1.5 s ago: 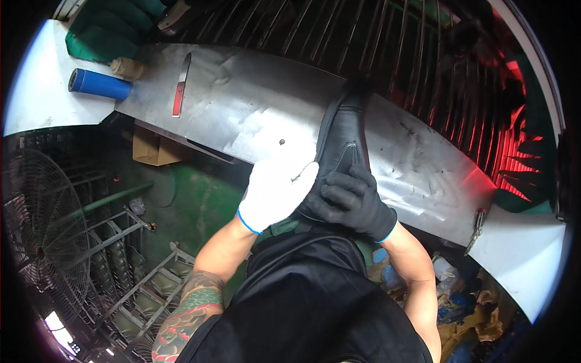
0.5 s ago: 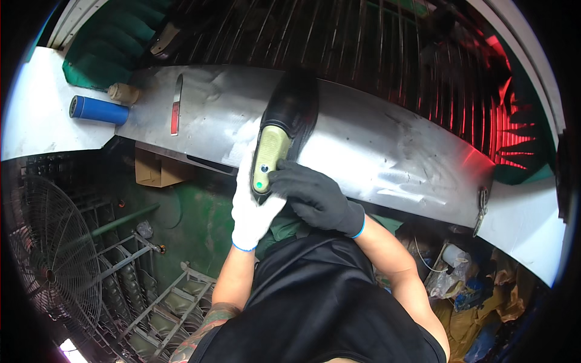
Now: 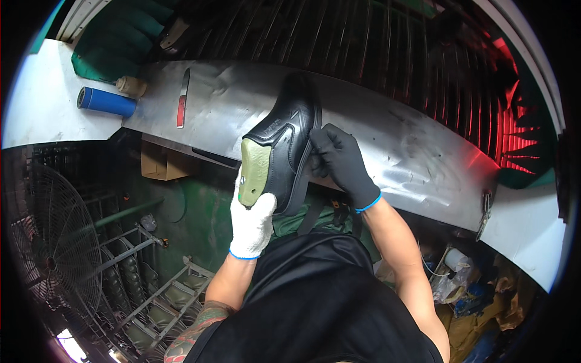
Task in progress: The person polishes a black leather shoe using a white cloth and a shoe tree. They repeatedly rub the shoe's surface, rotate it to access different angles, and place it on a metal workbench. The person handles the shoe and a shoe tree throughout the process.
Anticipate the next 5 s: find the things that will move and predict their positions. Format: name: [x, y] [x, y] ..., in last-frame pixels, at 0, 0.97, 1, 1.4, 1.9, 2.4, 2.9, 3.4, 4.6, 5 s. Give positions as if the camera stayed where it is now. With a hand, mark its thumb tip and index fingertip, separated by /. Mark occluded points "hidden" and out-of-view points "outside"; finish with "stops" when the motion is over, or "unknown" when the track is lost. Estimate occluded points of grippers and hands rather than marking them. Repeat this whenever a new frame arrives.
black leather shoe on green last: [283, 145] [316, 151] [321, 151] [306, 144] [315, 153] [325, 165] [332, 166] [330, 147] outside outside
left hand: [273, 196]/[253, 161] [317, 220]/[304, 188] [322, 225]/[317, 196] [289, 154]/[281, 79] [300, 183]/[310, 91] [273, 88]/[280, 78] [308, 134]/[305, 145] [292, 143]/[288, 144] [288, 144]/[283, 137] [233, 78]/[230, 57]
right hand: [310, 134]/[312, 150] [328, 185]/[321, 162] [332, 192]/[323, 167] [347, 208]/[362, 135] [350, 220]/[360, 143] [344, 209]/[324, 183] [347, 212]/[326, 182] [358, 203]/[343, 162] outside [371, 121]/[359, 105]

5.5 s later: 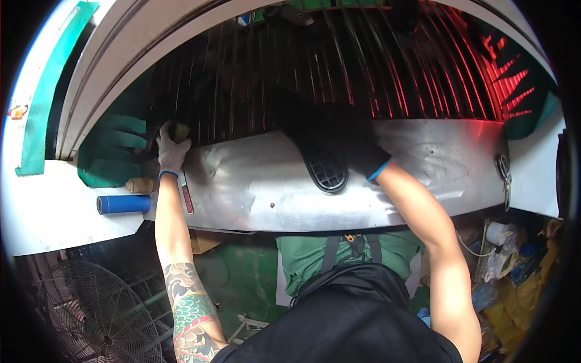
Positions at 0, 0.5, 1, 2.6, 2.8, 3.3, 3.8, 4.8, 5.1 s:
black leather shoe upper on green last: [183, 123] [226, 181] [249, 195] [303, 231] [302, 232] [298, 234] [287, 240] [268, 226] [264, 217]
black rubber shoe sole: [313, 145] [345, 161] [338, 175] [318, 180] [317, 181] [311, 184] [301, 181] [298, 199] [296, 190]
left hand: [187, 138]/[168, 119] [221, 190]/[212, 170] [255, 216]/[244, 191] [308, 254]/[280, 231] [309, 253]/[280, 229] [309, 260]/[273, 231] [308, 277]/[261, 239] [298, 265]/[278, 217] [300, 264]/[262, 221]
right hand: [318, 123]/[321, 111] [346, 139]/[344, 121] [356, 140]/[344, 129] [336, 240]/[314, 163] [335, 238]/[308, 167] [333, 247]/[299, 168] [329, 249]/[273, 159] [302, 224]/[289, 172] [301, 236]/[294, 180]

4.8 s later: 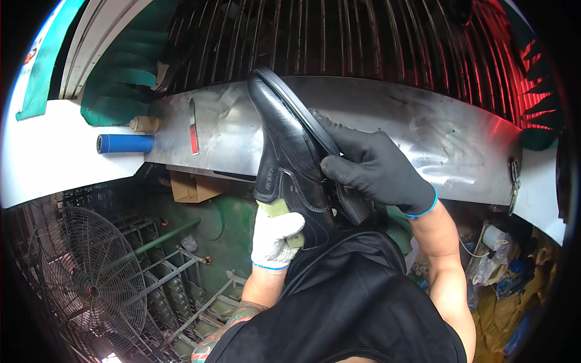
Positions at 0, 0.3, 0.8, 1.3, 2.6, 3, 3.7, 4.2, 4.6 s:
black leather shoe upper on green last: [289, 163] [283, 155] [315, 178] [331, 171] [323, 174] [298, 164] [329, 112] [343, 109] [343, 112]
black rubber shoe sole: [320, 143] [318, 135] [336, 126] [313, 163] [304, 143] [261, 128] [280, 119] [277, 122] [274, 122]
left hand: [310, 217]/[293, 164] [310, 218]/[273, 167] [297, 223]/[271, 188] [289, 203]/[285, 185] [308, 155]/[289, 123] [287, 188]/[172, 125] [297, 155]/[254, 83] [232, 101]/[243, 63] [222, 91]/[241, 59]
right hand: [321, 170]/[313, 114] [318, 184]/[317, 124] [374, 124]/[335, 102] [334, 169]/[322, 141] [313, 187]/[332, 118] [336, 162]/[323, 144] [315, 130]/[330, 49] [322, 136]/[347, 53] [322, 131]/[346, 53]

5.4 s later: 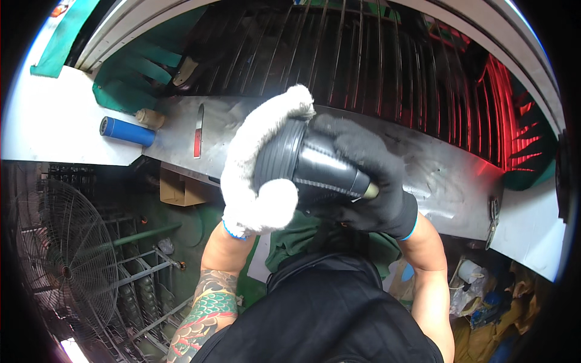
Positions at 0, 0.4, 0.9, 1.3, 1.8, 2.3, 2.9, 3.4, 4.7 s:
black leather shoe upper on green last: [329, 171] [310, 223] [303, 182] [332, 185] [329, 187] [329, 181] [296, 186] [296, 186] [321, 180]
black rubber shoe sole: [280, 156] [272, 229] [275, 171] [307, 188] [305, 190] [306, 189] [321, 187] [322, 187] [285, 140]
left hand: [298, 198]/[274, 92] [258, 244]/[276, 210] [259, 222]/[260, 176] [306, 235]/[292, 189] [300, 176]/[298, 171] [298, 159]/[295, 163] [285, 241]/[275, 192] [284, 229]/[276, 187] [287, 201]/[305, 116]
right hand: [311, 213]/[331, 144] [313, 232]/[307, 192] [314, 198]/[298, 155] [347, 217]/[324, 194] [334, 227]/[322, 197] [336, 214]/[331, 187] [322, 169]/[318, 187] [317, 186]/[319, 185] [349, 244]/[360, 174]

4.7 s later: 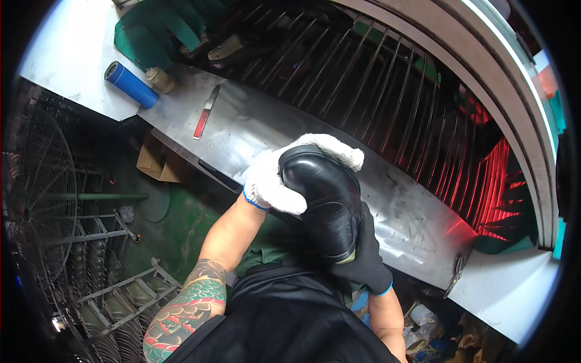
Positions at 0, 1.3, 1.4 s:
black leather shoe upper on green last: [327, 200] [382, 139] [389, 127]
black rubber shoe sole: [304, 151] [364, 141] [369, 129]
left hand: [300, 213]/[340, 137] [282, 170]/[286, 170] [285, 171]/[290, 171]
right hand: [329, 265]/[358, 203] [387, 170]/[380, 156] [393, 151]/[387, 147]

